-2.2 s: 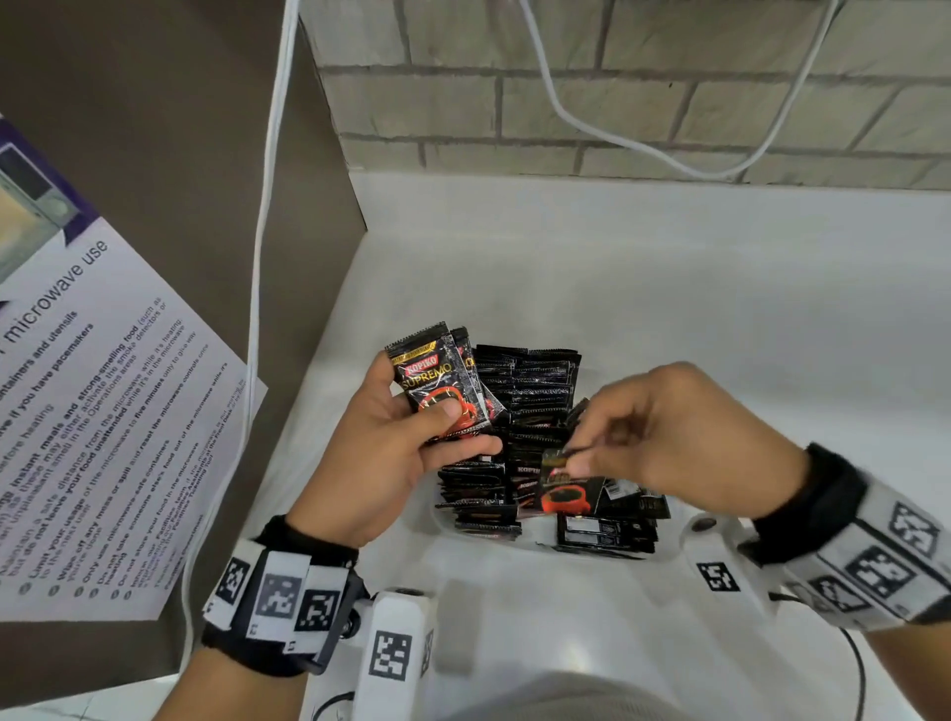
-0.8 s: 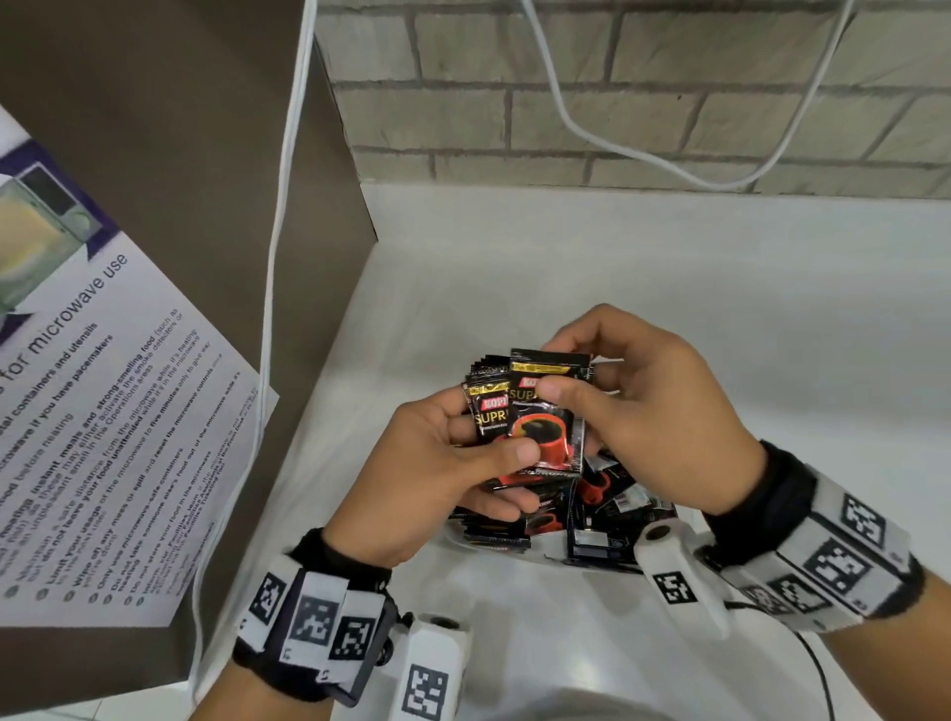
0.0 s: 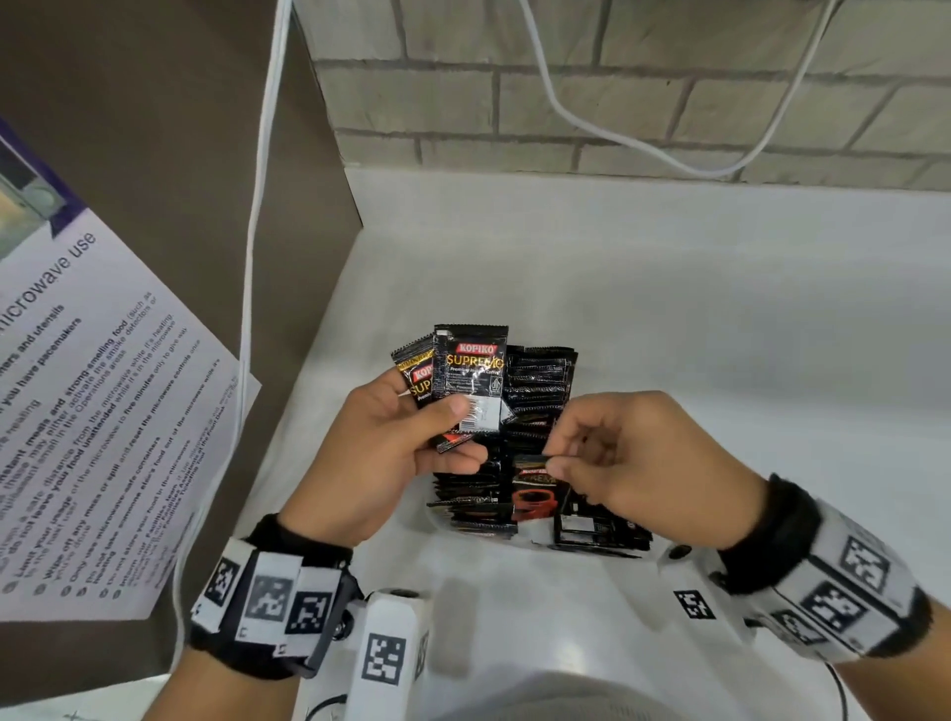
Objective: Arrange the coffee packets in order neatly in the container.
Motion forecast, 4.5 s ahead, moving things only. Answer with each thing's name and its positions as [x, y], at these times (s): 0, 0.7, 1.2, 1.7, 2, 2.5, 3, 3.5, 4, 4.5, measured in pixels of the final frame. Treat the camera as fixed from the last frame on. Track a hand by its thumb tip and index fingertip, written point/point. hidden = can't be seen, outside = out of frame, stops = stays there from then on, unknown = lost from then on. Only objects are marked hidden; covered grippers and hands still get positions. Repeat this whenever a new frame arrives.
small stack of black coffee packets: [452, 387] [448, 388] [471, 392] [480, 408] [483, 404] [432, 387] [434, 390] [455, 391] [490, 420] [439, 394]
black Kopiko coffee packet: [470, 378] [463, 376] [523, 394] [565, 393] [572, 412] [579, 467] [531, 497] hidden hidden hidden
black Kopiko coffee packet: hidden hidden [468, 388] [479, 413] [480, 411] [432, 395] [433, 397] [457, 395] [532, 439] [565, 473]
left hand: [463, 402]/[465, 378] [455, 400]/[460, 386] [504, 418]/[502, 376] [477, 419]/[505, 388] [493, 425]/[507, 390] [443, 411]/[458, 376] [436, 424]/[459, 383] [469, 430]/[476, 382] [502, 431]/[520, 398] [456, 403]/[446, 383]
right hand: [552, 468]/[553, 466] [546, 488]/[561, 481] [529, 394]/[538, 378] [575, 393]/[569, 379] [587, 401]/[569, 404] [596, 463]/[562, 395] [537, 486]/[536, 483] [524, 454]/[549, 454] [542, 405]/[540, 379] [582, 445]/[593, 444]

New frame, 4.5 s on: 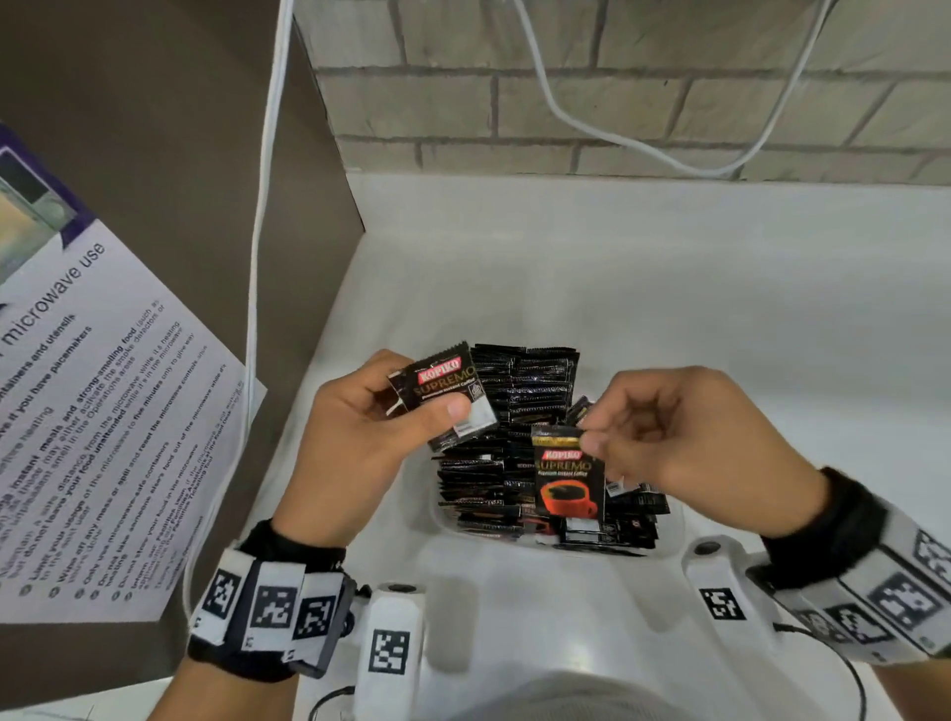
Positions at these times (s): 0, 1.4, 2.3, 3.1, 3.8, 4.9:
large bunch of black coffee packets: [624, 502] [624, 502] [624, 502] [624, 502] [624, 502] [603, 472]
black Kopiko coffee packet: [447, 394] [563, 487] [537, 518] hidden hidden hidden
black Kopiko coffee packet: hidden hidden hidden [606, 530] [565, 512] hidden
left hand: [459, 404]/[449, 384] [537, 516]/[520, 478] [521, 532]/[520, 520] [510, 521]/[533, 501] [510, 527]/[536, 495] [527, 528]/[536, 527]
right hand: [584, 444]/[596, 443] [572, 481]/[583, 475] [547, 524]/[554, 522] [624, 549]/[619, 535] [589, 483]/[570, 469] [598, 548]/[597, 408]

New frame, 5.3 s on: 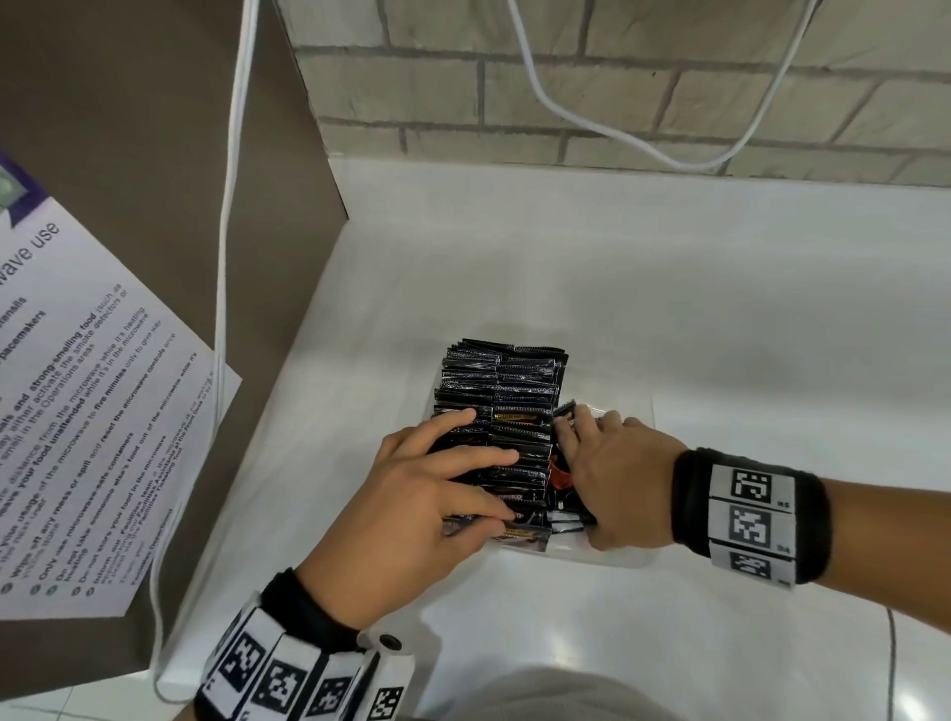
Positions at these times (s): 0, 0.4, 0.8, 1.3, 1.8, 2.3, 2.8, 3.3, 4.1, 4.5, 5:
large bunch of black coffee packets: [569, 468] [571, 468] [571, 467] [587, 460] [624, 344] [494, 366] [486, 383] [402, 384] [397, 392] [434, 375] [447, 371]
black Kopiko coffee packet: hidden hidden hidden hidden hidden hidden hidden hidden hidden [454, 381] [479, 398]
left hand: [506, 524]/[514, 521] [504, 525]/[512, 522] [504, 525]/[512, 522] [504, 526]/[511, 523] [504, 506]/[508, 412] [498, 378]/[479, 326] [509, 390]/[486, 320] [419, 387]/[406, 329] [411, 396]/[397, 339] [444, 373]/[428, 322] [458, 353]/[448, 333]
right hand: [573, 526]/[564, 410] [596, 544]/[568, 421] [611, 486]/[587, 449] [613, 438]/[590, 442] [631, 394]/[581, 336] [502, 413]/[502, 314] [500, 404]/[467, 326] [586, 408]/[599, 417] [578, 478]/[595, 483] [483, 392]/[506, 343] [507, 378]/[491, 328]

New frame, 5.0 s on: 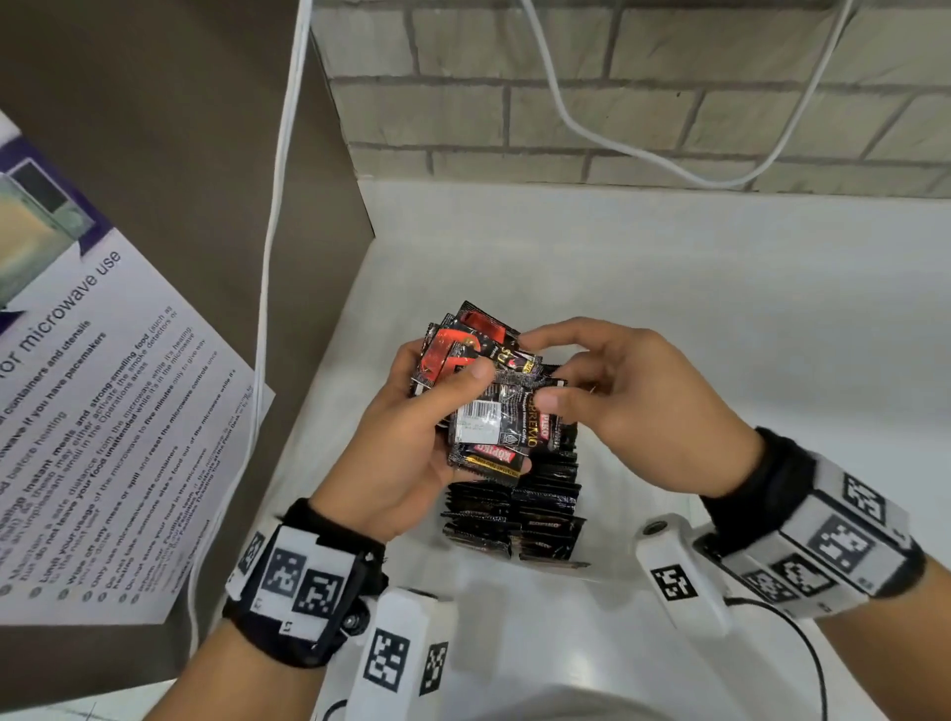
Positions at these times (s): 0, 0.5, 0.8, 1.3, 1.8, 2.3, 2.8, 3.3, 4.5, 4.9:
large bunch of black coffee packets: [478, 391] [470, 401] [487, 412] [451, 409] [458, 420] [450, 418] [445, 416] [447, 417] [455, 405] [438, 407]
black Kopiko coffee packet: [508, 416] [549, 356] [517, 377] [583, 499] [557, 543] [547, 552] hidden hidden hidden hidden
black Kopiko coffee packet: hidden [473, 396] [490, 409] [452, 403] [462, 415] [455, 413] [451, 413] [452, 416] [535, 406] [567, 496]
clear plastic container of packets: [562, 468] [562, 468] [562, 468] [562, 468] [562, 468] [562, 468] [562, 468] [560, 473] [549, 436] [549, 436]
left hand: [488, 373]/[477, 352] [457, 375]/[463, 357] [476, 388]/[480, 370] [438, 385]/[435, 367] [444, 395]/[440, 373] [438, 392]/[437, 372] [433, 391]/[433, 370] [435, 392]/[436, 373] [438, 365]/[443, 363] [416, 371]/[424, 368]
right hand: [535, 397]/[520, 348] [592, 345]/[576, 329] [570, 359]/[565, 355] [599, 456]/[594, 436] [591, 538]/[597, 539] [579, 563]/[610, 537] [596, 562]/[608, 554] [579, 581]/[615, 589] [554, 408]/[551, 372] [580, 480]/[575, 470]

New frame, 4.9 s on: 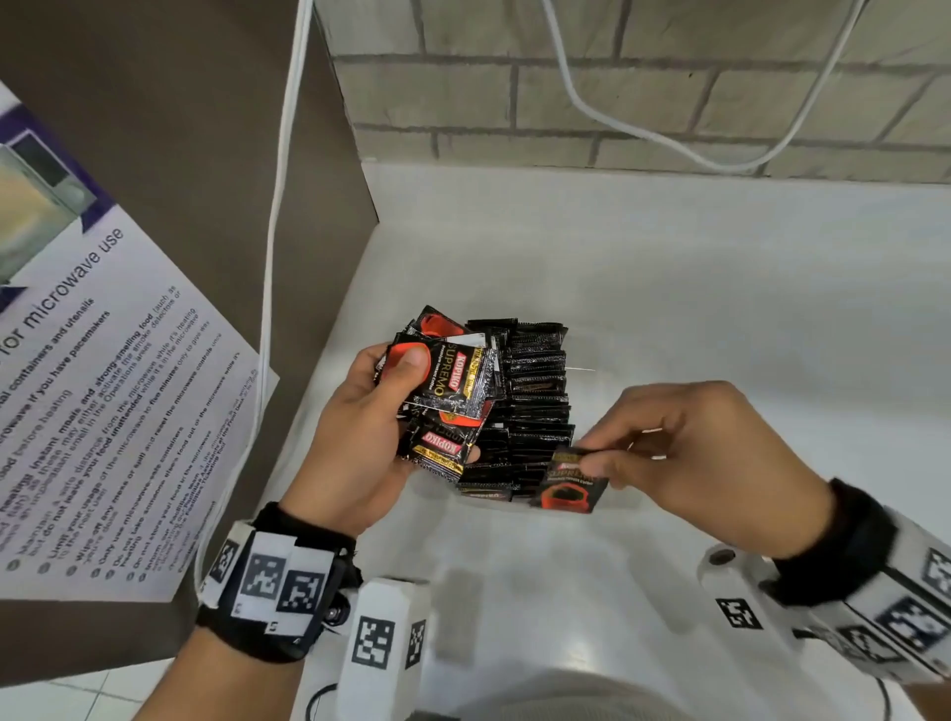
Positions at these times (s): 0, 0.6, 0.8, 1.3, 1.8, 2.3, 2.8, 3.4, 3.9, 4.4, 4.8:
large bunch of black coffee packets: [443, 391] [447, 395] [452, 394] [477, 395] [447, 387] [442, 394] [464, 399] [493, 410] [492, 414] [457, 401] [451, 395]
black Kopiko coffee packet: [572, 480] [540, 487] [536, 488] hidden hidden hidden hidden hidden hidden hidden hidden
black Kopiko coffee packet: [441, 372] [445, 377] [452, 379] [528, 408] [574, 504] [542, 490] hidden hidden hidden hidden hidden
black Kopiko coffee packet: hidden hidden hidden [471, 365] [439, 369] [436, 379] [463, 385] [595, 342] [540, 395] [600, 450] [557, 476]
black Kopiko coffee packet: hidden hidden hidden hidden hidden hidden hidden [499, 389] [483, 387] [469, 388] [461, 383]
left hand: [422, 354]/[429, 351] [430, 359]/[433, 352] [440, 360]/[438, 352] [473, 360]/[471, 348] [437, 357]/[433, 345] [434, 368]/[425, 351] [468, 375]/[453, 350] [495, 394]/[481, 363] [526, 428]/[496, 361] [488, 418]/[452, 350] [472, 409]/[444, 349]
right hand: [585, 465]/[581, 454] [577, 484]/[556, 490] [545, 494]/[568, 480] [546, 396]/[542, 368] [591, 479]/[586, 465] [573, 494]/[551, 498] [555, 441]/[567, 432] [601, 369]/[613, 350] [581, 419]/[544, 381] [622, 422]/[627, 410] [593, 467]/[598, 458]

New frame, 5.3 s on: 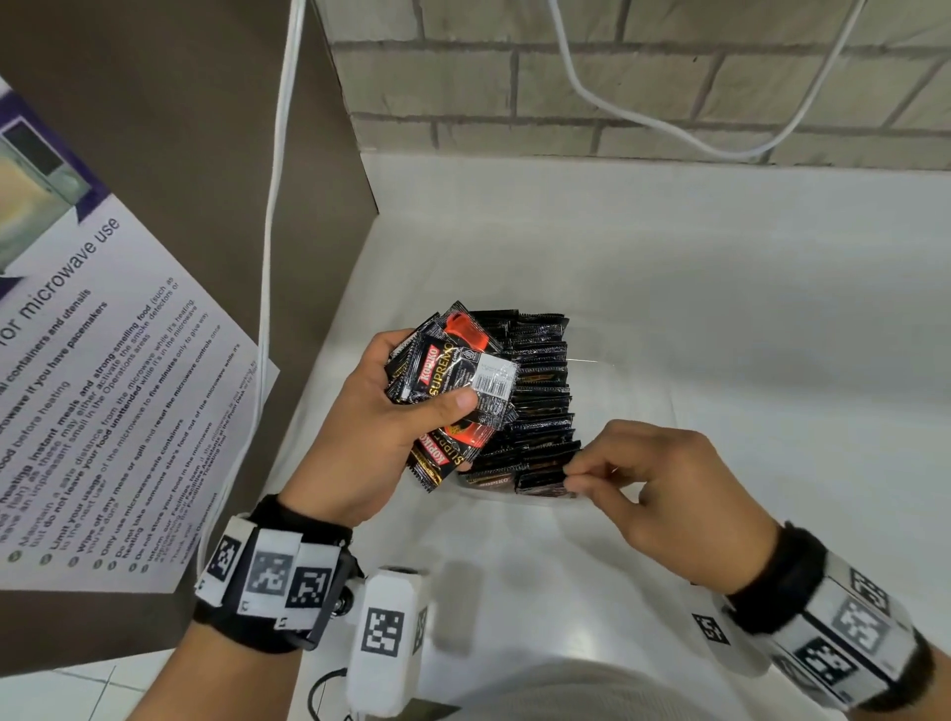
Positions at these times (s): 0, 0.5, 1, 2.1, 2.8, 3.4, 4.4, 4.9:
large bunch of black coffee packets: [450, 392] [504, 411] [501, 408] [499, 381] [455, 375] [450, 374] [485, 365] [469, 352]
black Kopiko coffee packet: [459, 379] [532, 411] [582, 359] [561, 405] [559, 475] hidden hidden hidden
black Kopiko coffee packet: hidden hidden [506, 414] [488, 393] [457, 392] [453, 389] [504, 383] [526, 360]
left hand: [469, 403]/[442, 345] [536, 435]/[500, 358] [521, 399]/[489, 356] [533, 424]/[492, 343] [479, 410]/[448, 342] [480, 403]/[442, 337] [518, 406]/[477, 337] [498, 386]/[467, 331]
right hand: [574, 483]/[571, 485] [558, 433]/[567, 395] [600, 376]/[608, 338] [581, 374]/[590, 369] [593, 470]/[602, 469] [551, 508]/[591, 457] [519, 421]/[537, 370] [532, 408]/[530, 414]

